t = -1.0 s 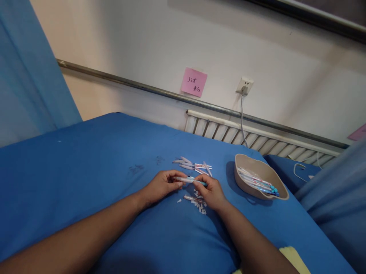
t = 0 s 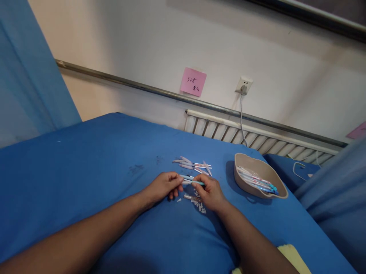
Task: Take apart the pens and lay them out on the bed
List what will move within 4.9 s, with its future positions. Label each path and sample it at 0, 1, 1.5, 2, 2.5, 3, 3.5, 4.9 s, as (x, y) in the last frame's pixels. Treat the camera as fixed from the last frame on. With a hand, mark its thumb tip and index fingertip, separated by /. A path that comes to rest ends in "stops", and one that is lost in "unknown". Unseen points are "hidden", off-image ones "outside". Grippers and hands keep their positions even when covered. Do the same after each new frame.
teal pen barrel: (198, 183) (200, 181) (199, 182) (204, 179) (210, 175) (207, 175) (208, 178) (204, 182)
pale pen front with refill: (186, 181) (186, 179) (186, 179) (187, 177) (186, 173) (184, 172) (180, 165) (185, 174)
pink pen barrel: hidden hidden hidden hidden (204, 195) (204, 195) (204, 195) (204, 174)
left hand: (186, 180)/(184, 184) (185, 177)/(182, 183) (186, 179)/(185, 182) (182, 176)/(179, 179) (179, 173)/(176, 176) (179, 173)/(177, 175) (176, 170)/(178, 171) (181, 175)/(179, 176)
right hand: (194, 184)/(193, 186) (196, 182)/(195, 184) (195, 182)/(193, 184) (200, 179)/(200, 181) (205, 176)/(204, 176) (202, 176)/(202, 176) (204, 179)/(203, 180) (205, 177)/(200, 174)

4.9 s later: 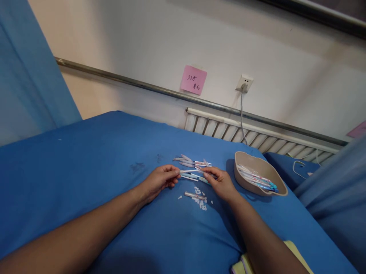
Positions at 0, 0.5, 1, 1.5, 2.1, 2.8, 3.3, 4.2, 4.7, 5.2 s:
pale pen front with refill: (185, 171) (183, 176) (184, 175) (183, 178) (183, 175) (179, 178) (199, 164) (188, 163) stops
pink pen barrel: (205, 171) (194, 178) (194, 178) (195, 179) (199, 178) (193, 179) (210, 169) (203, 168) stops
left hand: (181, 172)/(179, 174) (186, 177)/(183, 179) (185, 174)/(185, 172) (185, 181)/(184, 177) (186, 179)/(185, 175) (188, 182)/(185, 180) (187, 178)/(186, 173) (187, 179)/(186, 177) stops
right hand: (205, 175)/(201, 172) (198, 181)/(192, 179) (199, 180)/(194, 178) (199, 180)/(194, 179) (197, 180)/(196, 176) (195, 183)/(190, 179) (212, 170)/(207, 167) (236, 166)/(233, 165) (223, 175)/(221, 177) (216, 178)/(215, 176)

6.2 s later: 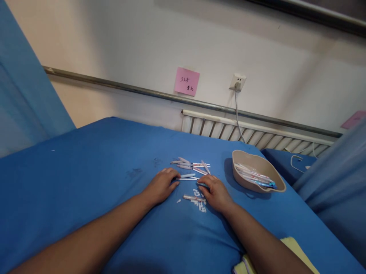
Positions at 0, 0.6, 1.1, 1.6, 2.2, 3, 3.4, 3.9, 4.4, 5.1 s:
light blue pen grip section: (187, 176) (187, 176) (187, 176) (187, 176) (191, 176) (181, 178) (190, 189) (186, 185) (183, 183) (178, 173)
white pen refill: (188, 180) (188, 180) (188, 180) (187, 184) (199, 182) (205, 175) (197, 186) (192, 174) (186, 169) (180, 160)
left hand: (178, 183)/(181, 180) (178, 183)/(178, 184) (178, 183)/(178, 187) (175, 183)/(179, 186) (187, 189)/(193, 183) (183, 181)/(181, 179) (190, 191)/(194, 193) (188, 183)/(189, 188) (185, 178)/(186, 182) (179, 170)/(176, 172)
right hand: (200, 187)/(197, 183) (201, 186)/(198, 181) (201, 187)/(198, 183) (201, 186)/(198, 183) (204, 177)/(201, 179) (213, 172)/(210, 175) (200, 184)/(192, 183) (216, 170)/(209, 172) (208, 176)/(205, 178) (218, 170)/(216, 166)

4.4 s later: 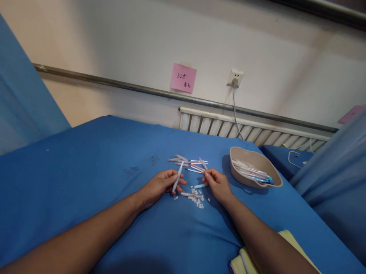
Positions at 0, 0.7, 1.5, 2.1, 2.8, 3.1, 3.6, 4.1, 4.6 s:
light blue pen grip section: (177, 180) (170, 171) (170, 171) (174, 170) (176, 171) (174, 174) (173, 175) (174, 175) (178, 172)
white pen refill: (181, 166) (174, 157) (174, 158) (179, 161) (182, 164) (180, 163) (180, 162) (181, 163) (184, 164)
left hand: (182, 176)/(182, 179) (175, 168)/(173, 170) (175, 168)/(173, 170) (178, 171)/(176, 172) (179, 173)/(179, 177) (178, 170)/(179, 175) (177, 170)/(180, 175) (179, 171)/(180, 175) (181, 174)/(180, 178)
right hand: (205, 173)/(202, 176) (215, 166)/(213, 163) (203, 176)/(199, 171) (208, 171)/(204, 171) (212, 170)/(209, 170) (210, 173)/(206, 172) (209, 173)/(206, 172) (210, 173)/(207, 172) (204, 191)/(198, 187)

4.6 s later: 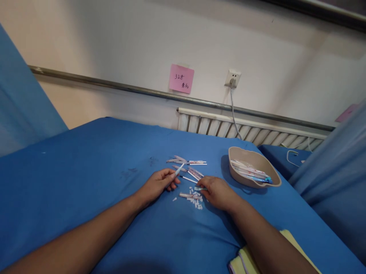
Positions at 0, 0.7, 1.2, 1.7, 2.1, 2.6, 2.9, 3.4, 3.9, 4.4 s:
teal pen barrel: (200, 189) (198, 181) (193, 187) (194, 186) (193, 187) (194, 186) (194, 187) (193, 167) (182, 154) (183, 160)
light blue pen grip section: (177, 173) (182, 183) (176, 187) (180, 186) (176, 186) (182, 185) (177, 186) (181, 172) (173, 173) (175, 177)
white pen refill: (182, 165) (190, 180) hidden hidden hidden hidden hidden hidden hidden hidden
left hand: (179, 175)/(178, 179) (182, 186)/(185, 186) (183, 189)/(185, 190) (181, 180)/(180, 185) (185, 188)/(183, 183) (183, 182)/(181, 183) (183, 188)/(182, 183) (178, 176)/(178, 176) (175, 175)/(175, 171) (177, 180)/(177, 177)
right hand: (202, 192)/(197, 188) (200, 183)/(196, 181) (196, 189)/(190, 187) (195, 188)/(191, 188) (194, 189)/(192, 190) (195, 188)/(193, 189) (195, 189)/(193, 190) (213, 166)/(208, 170) (209, 181)/(209, 179) (210, 182)/(209, 181)

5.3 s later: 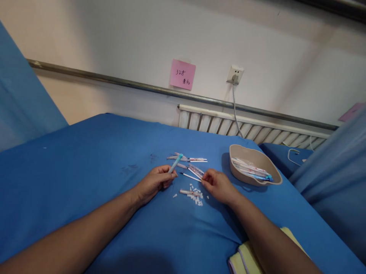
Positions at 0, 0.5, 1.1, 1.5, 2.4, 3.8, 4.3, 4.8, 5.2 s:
teal pen barrel: (178, 159) (183, 166) (184, 167) (184, 168) (189, 176) (189, 178) (190, 180) (190, 182) (188, 170)
light blue pen grip section: (172, 170) (175, 174) (175, 175) (174, 176) (177, 180) (177, 180) (178, 182) (178, 184) (177, 177)
small white pen end plug: hidden hidden hidden hidden (201, 175) (200, 176) (197, 179) (197, 180) (195, 166)
left hand: (177, 175)/(176, 177) (182, 181)/(178, 183) (183, 182)/(177, 185) (183, 182)/(177, 185) (183, 183)/(177, 191) (183, 184)/(176, 191) (183, 186)/(178, 192) (184, 187)/(182, 192) (182, 177)/(181, 183)
right hand: (204, 183)/(203, 183) (200, 192)/(196, 192) (192, 196)/(191, 196) (196, 192)/(192, 193) (204, 176)/(201, 177) (204, 178)/(199, 178) (200, 180)/(198, 182) (198, 179)/(198, 181) (199, 184)/(200, 187)

